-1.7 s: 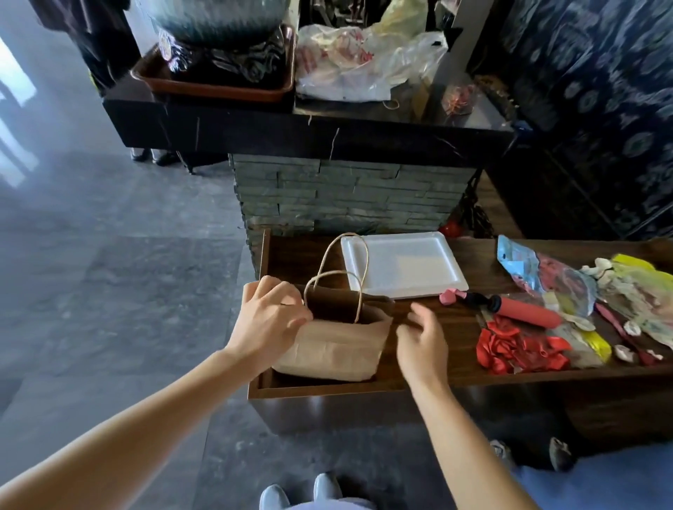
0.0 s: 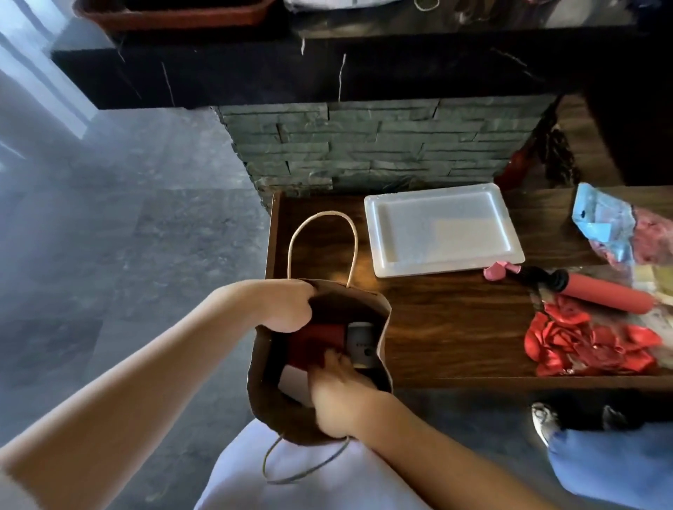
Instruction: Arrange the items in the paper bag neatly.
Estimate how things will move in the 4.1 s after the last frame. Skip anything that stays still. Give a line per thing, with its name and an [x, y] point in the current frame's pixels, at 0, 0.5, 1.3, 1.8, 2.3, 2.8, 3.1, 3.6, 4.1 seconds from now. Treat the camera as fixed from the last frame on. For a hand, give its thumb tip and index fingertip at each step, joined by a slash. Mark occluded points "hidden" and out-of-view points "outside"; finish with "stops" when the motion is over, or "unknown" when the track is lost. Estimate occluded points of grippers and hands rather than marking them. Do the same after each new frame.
brown paper bag: [319, 363] [307, 342] [299, 341] [301, 328] [298, 319] [298, 319] [298, 319] [311, 321] [320, 323]
red box with grayish end: [316, 343] [317, 336] [320, 327] [317, 312] [305, 319] [312, 323] [328, 320] [324, 314] [320, 309]
small tan box: [297, 385] [301, 374] [300, 374] [305, 349] [305, 349] [305, 349] [320, 344] [313, 342] [305, 339]
gray cylindrical can: [361, 344] [361, 344] [361, 344] [354, 340] [348, 336] [343, 333] [343, 326] [339, 325] [334, 324]
right hand: [319, 398]/[315, 369] [324, 385]/[323, 369] [323, 378]/[305, 359] [330, 304]/[332, 314] [329, 291]/[321, 310] [356, 301]/[349, 310] [346, 292]/[337, 306] unknown

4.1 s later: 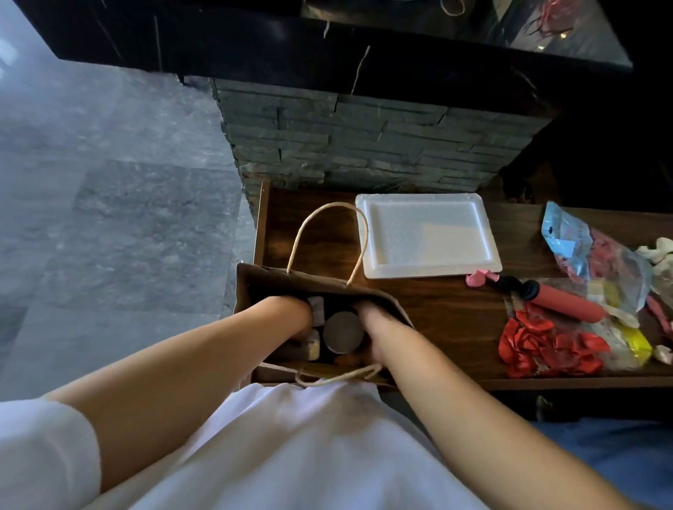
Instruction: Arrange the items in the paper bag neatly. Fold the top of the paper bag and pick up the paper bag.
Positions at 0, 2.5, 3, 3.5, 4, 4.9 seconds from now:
left hand: [296, 337]/[292, 330] [301, 384]/[311, 382] [315, 374]/[314, 372] [223, 321]/[223, 308] [259, 330]/[267, 304] [286, 339]/[288, 334]
right hand: [344, 297]/[336, 318] [342, 346]/[341, 328] [353, 342]/[356, 342] [466, 398]/[452, 369] [393, 345]/[388, 313] [346, 342]/[343, 335]

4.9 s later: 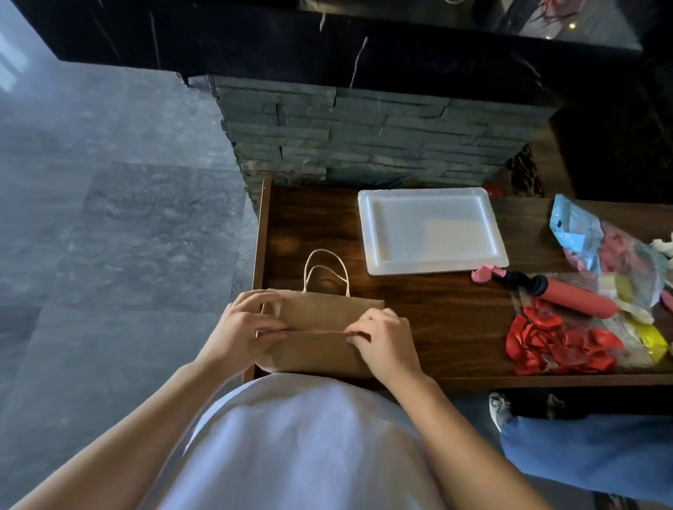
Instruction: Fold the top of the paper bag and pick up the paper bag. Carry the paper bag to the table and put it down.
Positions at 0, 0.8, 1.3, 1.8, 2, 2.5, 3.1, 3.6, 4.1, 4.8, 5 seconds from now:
brown paper bag: [318, 331] [324, 328] [316, 330] outside hidden hidden hidden hidden hidden hidden hidden
left hand: [288, 336]/[290, 331] [269, 330]/[294, 310] [258, 334]/[273, 328] outside unknown
right hand: [348, 339]/[345, 332] [361, 337]/[351, 320] [360, 325]/[352, 321] outside unknown

